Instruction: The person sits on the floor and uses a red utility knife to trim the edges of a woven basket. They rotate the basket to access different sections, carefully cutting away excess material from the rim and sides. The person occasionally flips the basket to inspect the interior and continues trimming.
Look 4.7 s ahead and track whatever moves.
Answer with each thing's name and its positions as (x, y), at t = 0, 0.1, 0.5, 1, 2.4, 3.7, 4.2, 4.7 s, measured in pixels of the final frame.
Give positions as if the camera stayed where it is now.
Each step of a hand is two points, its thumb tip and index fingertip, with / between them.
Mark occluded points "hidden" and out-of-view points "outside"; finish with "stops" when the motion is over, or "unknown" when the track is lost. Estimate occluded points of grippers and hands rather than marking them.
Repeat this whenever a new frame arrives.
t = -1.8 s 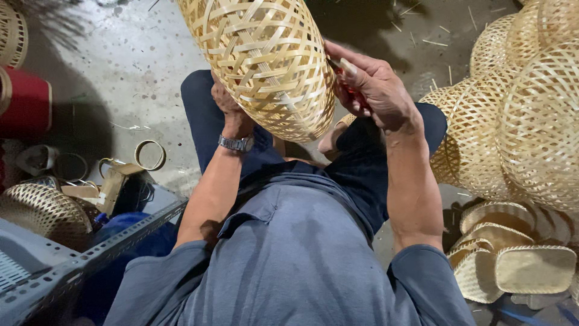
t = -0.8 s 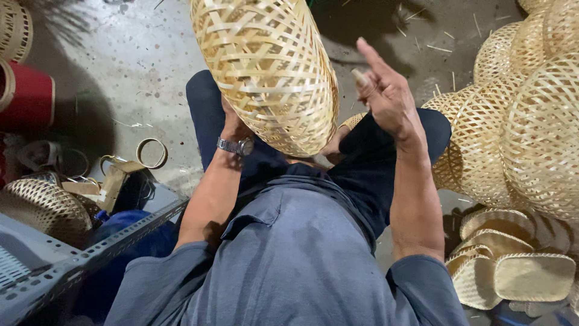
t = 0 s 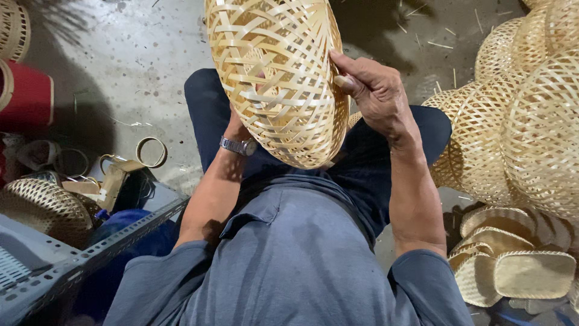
round woven bamboo basket: (277, 72) (278, 75) (277, 74) (280, 75) (274, 68) (283, 63) (312, 66) (313, 63)
red utility knife: hidden hidden hidden (344, 83) hidden (364, 88) (386, 67) (372, 96)
left hand: (257, 85)/(259, 72) (245, 84)/(261, 73) (241, 82)/(257, 71) (262, 88)/(264, 75) (247, 88)/(259, 79) (249, 63)/(267, 60) (260, 67)/(285, 57) (259, 49)/(275, 42)
right hand: (340, 82)/(336, 55) (348, 67)/(346, 45) (344, 87)/(346, 48) (336, 92)/(332, 62) (379, 56)/(378, 41) (342, 89)/(343, 66) (370, 53)/(363, 64) (361, 85)/(353, 91)

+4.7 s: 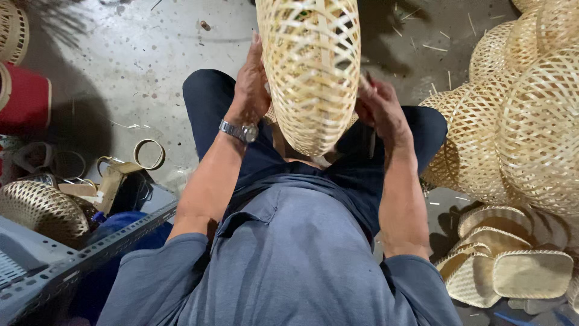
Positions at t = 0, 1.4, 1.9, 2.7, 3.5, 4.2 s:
round woven bamboo basket: (309, 62) (323, 67) (323, 62) (327, 61) (334, 78) (314, 55)
red utility knife: (369, 94) (383, 79) (381, 83) hidden hidden (376, 122)
left hand: (256, 48)/(272, 41) (270, 60)/(290, 50) (265, 39)/(284, 34) (299, 59)/(287, 77) (318, 88)/(301, 70) (314, 73)/(289, 60)
right hand: (358, 83)/(350, 90) (380, 54)/(365, 65) (369, 68)/(356, 67) (377, 73)/(361, 70) (390, 75)/(378, 72) (386, 89)/(368, 88)

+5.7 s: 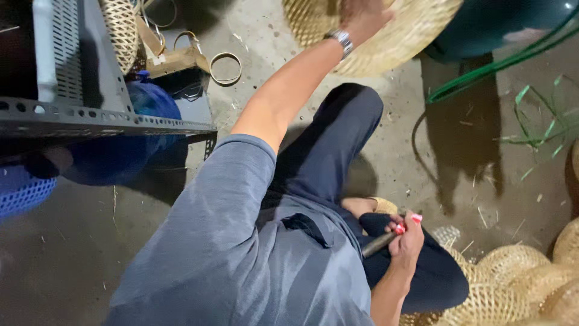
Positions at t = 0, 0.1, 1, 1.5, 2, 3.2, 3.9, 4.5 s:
round woven bamboo basket: (373, 11) (343, 2) (318, 66) stops
round woven bamboo basket: outside outside outside outside outside outside (499, 237) (453, 200)
red utility knife: (396, 232) (397, 228) (391, 219) (420, 239) outside outside outside (494, 308)
left hand: (382, 16)/outside (364, 16)/outside (303, 86)/(296, 69) (310, 130)/(304, 130) (366, 162)/(363, 134) (479, 297)/(494, 249) (428, 217)/(440, 192) (398, 171)/(410, 146)
right hand: (410, 213)/(406, 212) (410, 210)/(408, 209) (401, 203)/(397, 205) (419, 226)/(417, 221) outside outside outside (489, 307)/(475, 289)

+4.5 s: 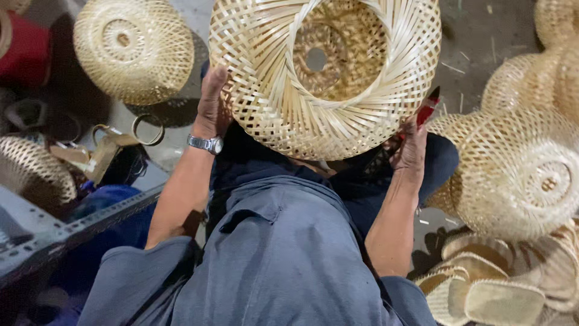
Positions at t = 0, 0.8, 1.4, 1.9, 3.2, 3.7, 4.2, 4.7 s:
round woven bamboo basket: (324, 65) (299, 65) (371, 20) (363, 13) (289, 30) (294, 41) (309, 50) (312, 54)
red utility knife: (422, 116) (402, 110) (410, 126) (389, 136) (350, 127) (345, 101) (353, 90) (352, 88)
left hand: (223, 74)/(235, 52) (346, 78)/(315, 85) (367, 23)/(359, 28) outside (242, 51)/(258, 38) (237, 58)/(257, 44) (256, 68)/(268, 58) (257, 68)/(273, 62)
right hand: (413, 118)/(404, 116) (387, 108)/(386, 112) (401, 117)/(399, 109) (386, 128)/(369, 127) (345, 125)/(347, 108) (327, 102)/(347, 53) (324, 94)/(358, 28) (327, 97)/(352, 28)

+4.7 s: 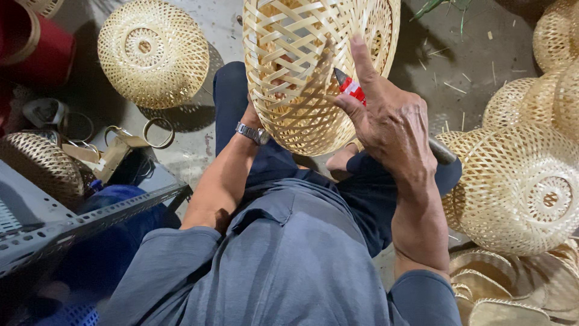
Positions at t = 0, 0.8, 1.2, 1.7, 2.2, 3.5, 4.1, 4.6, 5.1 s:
round woven bamboo basket: (320, 63) (317, 81) (320, 83) (320, 83) (321, 81) (318, 79) (320, 77) (315, 80) (321, 82)
red utility knife: (358, 96) (393, 107) (358, 106) (359, 99) (370, 96) (354, 102) hidden hidden (358, 123)
left hand: (265, 75)/(281, 70) (264, 73)/(285, 68) (278, 89)/(286, 77) (272, 76)/(288, 77) (275, 74)/(290, 72) (273, 70)/(287, 59) (271, 66)/(292, 64) (268, 78)/(284, 64) (272, 79)/(286, 71)
right hand: (333, 103)/(360, 38) (362, 93)/(362, 64) (340, 112)/(364, 58) (340, 109)/(361, 54) (340, 104)/(339, 68) (343, 111)/(354, 64) (351, 101)/(354, 72) (431, 80)/(456, 48) (340, 126)/(373, 77)

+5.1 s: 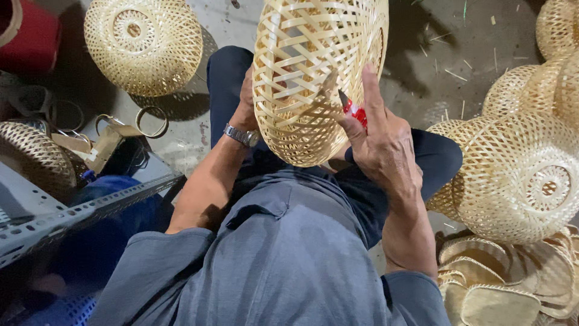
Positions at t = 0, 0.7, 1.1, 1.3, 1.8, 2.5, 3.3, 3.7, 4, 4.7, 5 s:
red utility knife: (358, 115) (355, 100) (369, 135) (372, 126) (379, 107) (360, 107) (355, 100) (379, 117) (384, 103) (358, 106) (371, 104)
left hand: (269, 67)/(283, 60) (277, 75)/(283, 56) (272, 67)/(284, 52) (271, 65)/(284, 54) (257, 63)/(275, 54) (266, 65)/(284, 59) (267, 66)/(283, 59) (269, 68)/(282, 63) (267, 68)/(283, 66) (258, 66)/(281, 62) (256, 64)/(282, 61)
right hand: (339, 118)/(375, 67) (340, 104)/(348, 65) (326, 116)/(324, 85) (335, 125)/(331, 102) (364, 101)/(395, 59) (336, 112)/(374, 58) (337, 109)/(352, 63) (340, 103)/(344, 71) (362, 95)/(365, 70) (338, 115)/(372, 57) (340, 112)/(343, 72)

